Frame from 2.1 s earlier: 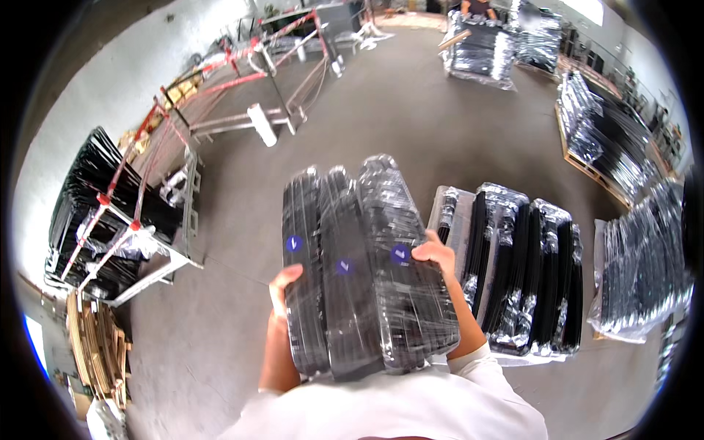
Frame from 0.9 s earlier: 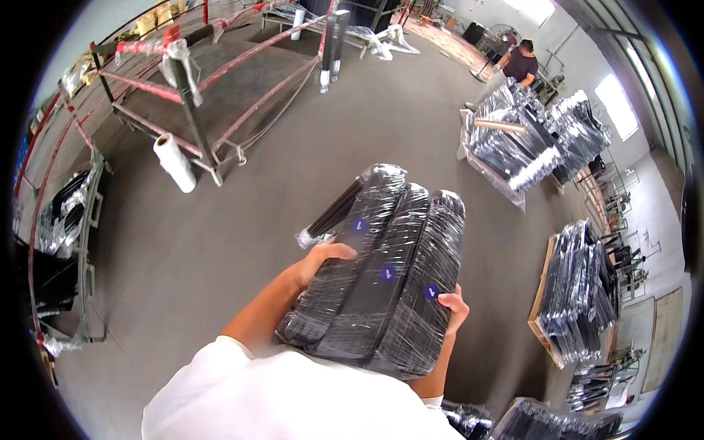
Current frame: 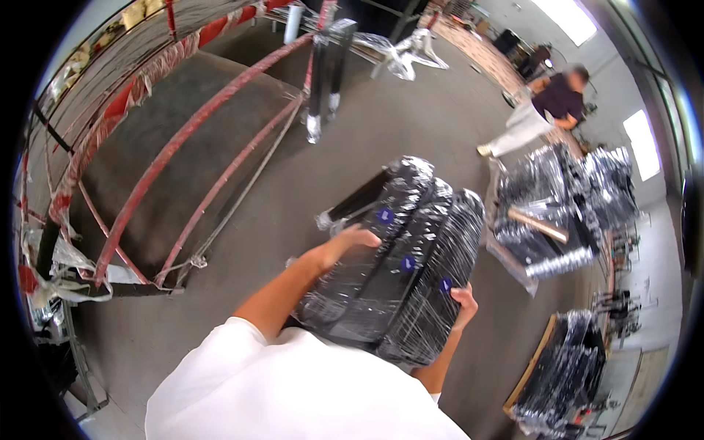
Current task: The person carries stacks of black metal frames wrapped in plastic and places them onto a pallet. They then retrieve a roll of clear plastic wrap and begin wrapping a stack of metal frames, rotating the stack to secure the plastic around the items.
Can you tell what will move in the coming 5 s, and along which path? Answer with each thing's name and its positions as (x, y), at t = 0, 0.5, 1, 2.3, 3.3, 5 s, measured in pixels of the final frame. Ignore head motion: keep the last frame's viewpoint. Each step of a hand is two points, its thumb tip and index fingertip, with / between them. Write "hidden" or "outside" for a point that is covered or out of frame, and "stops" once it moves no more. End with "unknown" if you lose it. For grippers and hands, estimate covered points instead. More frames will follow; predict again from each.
plastic-wrapped bundle of black U-shaped frames: (442, 280) (424, 134) (400, 98) (344, 89) (382, 117) (580, 281)
plastic-wrapped bundle of black U-shaped frames: (405, 266) (399, 127) (379, 94) (328, 71) (337, 82) (459, 32)
plastic-wrapped bundle of black U-shaped frames: (372, 233) (369, 150) (353, 127) (298, 96) (289, 98) (289, 98)
left hand: (373, 238)/(382, 235) (385, 100)/(388, 107) (364, 86)/(364, 93) (325, 83)/(327, 68) (354, 101)/(353, 92) (589, 264)/(592, 272)
right hand: (456, 289)/(452, 276) (434, 149)/(433, 146) (408, 98)/(401, 98) (348, 80)/(345, 89) (387, 113)/(382, 119) (580, 290)/(574, 294)

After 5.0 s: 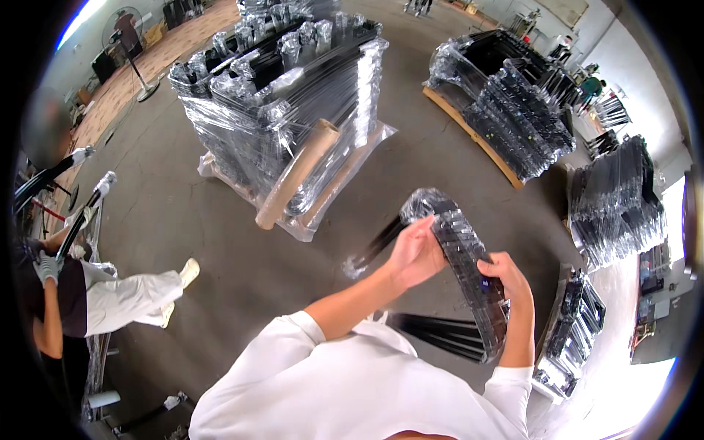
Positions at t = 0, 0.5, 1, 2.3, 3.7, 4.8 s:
plastic-wrapped bundle of black U-shaped frames: (462, 275) (435, 135) (420, 102) (366, 117) (448, 210) (500, 163)
left hand: (434, 214)/(459, 217) (411, 122)/(419, 119) (395, 104)/(396, 103) (346, 127)/(343, 128) (405, 228)/(407, 234) (481, 155)/(469, 151)
right hand: (477, 263)/(474, 270) (445, 133)/(443, 135) (413, 100)/(412, 101) (368, 95)/(368, 97) (426, 179)/(429, 181) (510, 133)/(500, 140)

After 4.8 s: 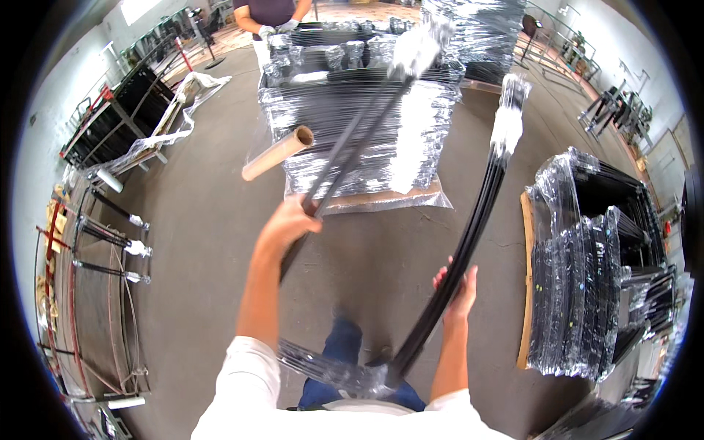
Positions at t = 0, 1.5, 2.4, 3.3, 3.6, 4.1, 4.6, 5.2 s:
plastic-wrapped bundle of black U-shaped frames: (380, 275) (320, 90) (344, 103) (328, 95) (332, 95) (341, 100) (349, 93) (349, 93)
left hand: (319, 226)/(314, 211) (308, 27)/(307, 23) (326, 49)/(328, 41) (248, 82)/(248, 82) (250, 94)/(252, 91) (253, 93)/(252, 88) (360, 66)/(367, 57) (442, 82)/(438, 62)
right hand: (475, 267)/(452, 264) (339, 81)/(337, 81) (341, 74)/(346, 75) (376, 68)/(372, 72) (384, 74)/(380, 78) (389, 82)/(386, 91) (418, 6)/(417, 13) (507, 41)/(503, 44)

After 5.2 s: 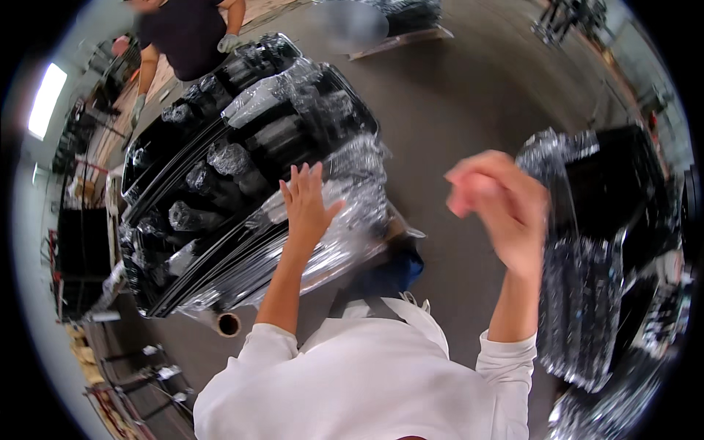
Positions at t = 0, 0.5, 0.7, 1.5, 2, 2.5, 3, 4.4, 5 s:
plastic-wrapped bundle of black U-shaped frames: (236, 198) (226, 211) (227, 232) (251, 222) (266, 223) (267, 220) (269, 215) stops
left hand: (341, 202)/(319, 165) (336, 187)/(309, 175) (335, 200)/(314, 229) (336, 161)/(309, 200) (345, 170)/(319, 203) (346, 174)/(324, 214) (354, 180)/(331, 221) (320, 198)/(315, 244) (320, 201)/(320, 236)
right hand: (479, 185)/(463, 190) (284, 89)/(277, 72) (268, 108)/(241, 91) (270, 99)/(234, 100) (281, 111)/(248, 106) (280, 112)/(247, 107) (284, 113)/(250, 106) (262, 129)/(231, 127) (266, 137)/(241, 129)

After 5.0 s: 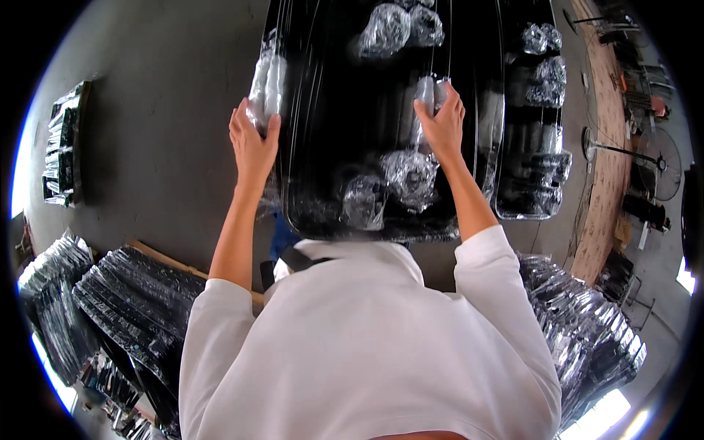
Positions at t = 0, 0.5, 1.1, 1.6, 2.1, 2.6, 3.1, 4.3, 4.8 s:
plastic-wrapped bundle of black U-shaped frames: (352, 60) outside (348, 48) (350, 67) (366, 0) stops
left hand: (280, 115)/(242, 97) (289, 60)/(259, 60) (286, 65)/(266, 44) (279, 94)/(281, 69) (285, 79)/(266, 51) (277, 98)/(264, 69) (263, 153)/(270, 136) (180, 47)/(192, 44) outside
right hand: (419, 100)/(453, 80) (424, 68)/(444, 59) (419, 69)/(453, 60) (415, 99)/(433, 70) (408, 90)/(437, 63) (432, 122)/(437, 102) (440, 179)/(440, 164) (179, 24)/(176, 21) outside

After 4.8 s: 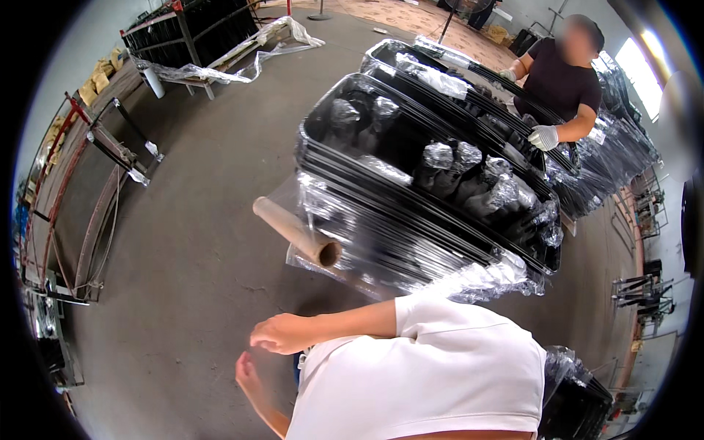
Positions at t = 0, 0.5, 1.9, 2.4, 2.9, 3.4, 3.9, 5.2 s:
plastic-wrapped bundle of black U-shaped frames: (121, 137) (121, 137) (121, 137) (125, 146) (137, 147) (137, 158) (149, 134) (219, 122)
left hand: (248, 361)/(248, 352) (174, 257)/(178, 251) (106, 126)/(107, 124) (99, 133)/(95, 127) (99, 130)/(101, 134) (121, 112)/(126, 116) (140, 94)/(143, 103) (178, 37)/(180, 47)
right hand: (268, 345)/(260, 344) (165, 250)/(160, 248) (126, 111)/(126, 113) (104, 120)/(104, 118) (110, 121)/(105, 118) (116, 122)/(117, 109) (143, 151)/(146, 154) (200, 138)/(201, 139)

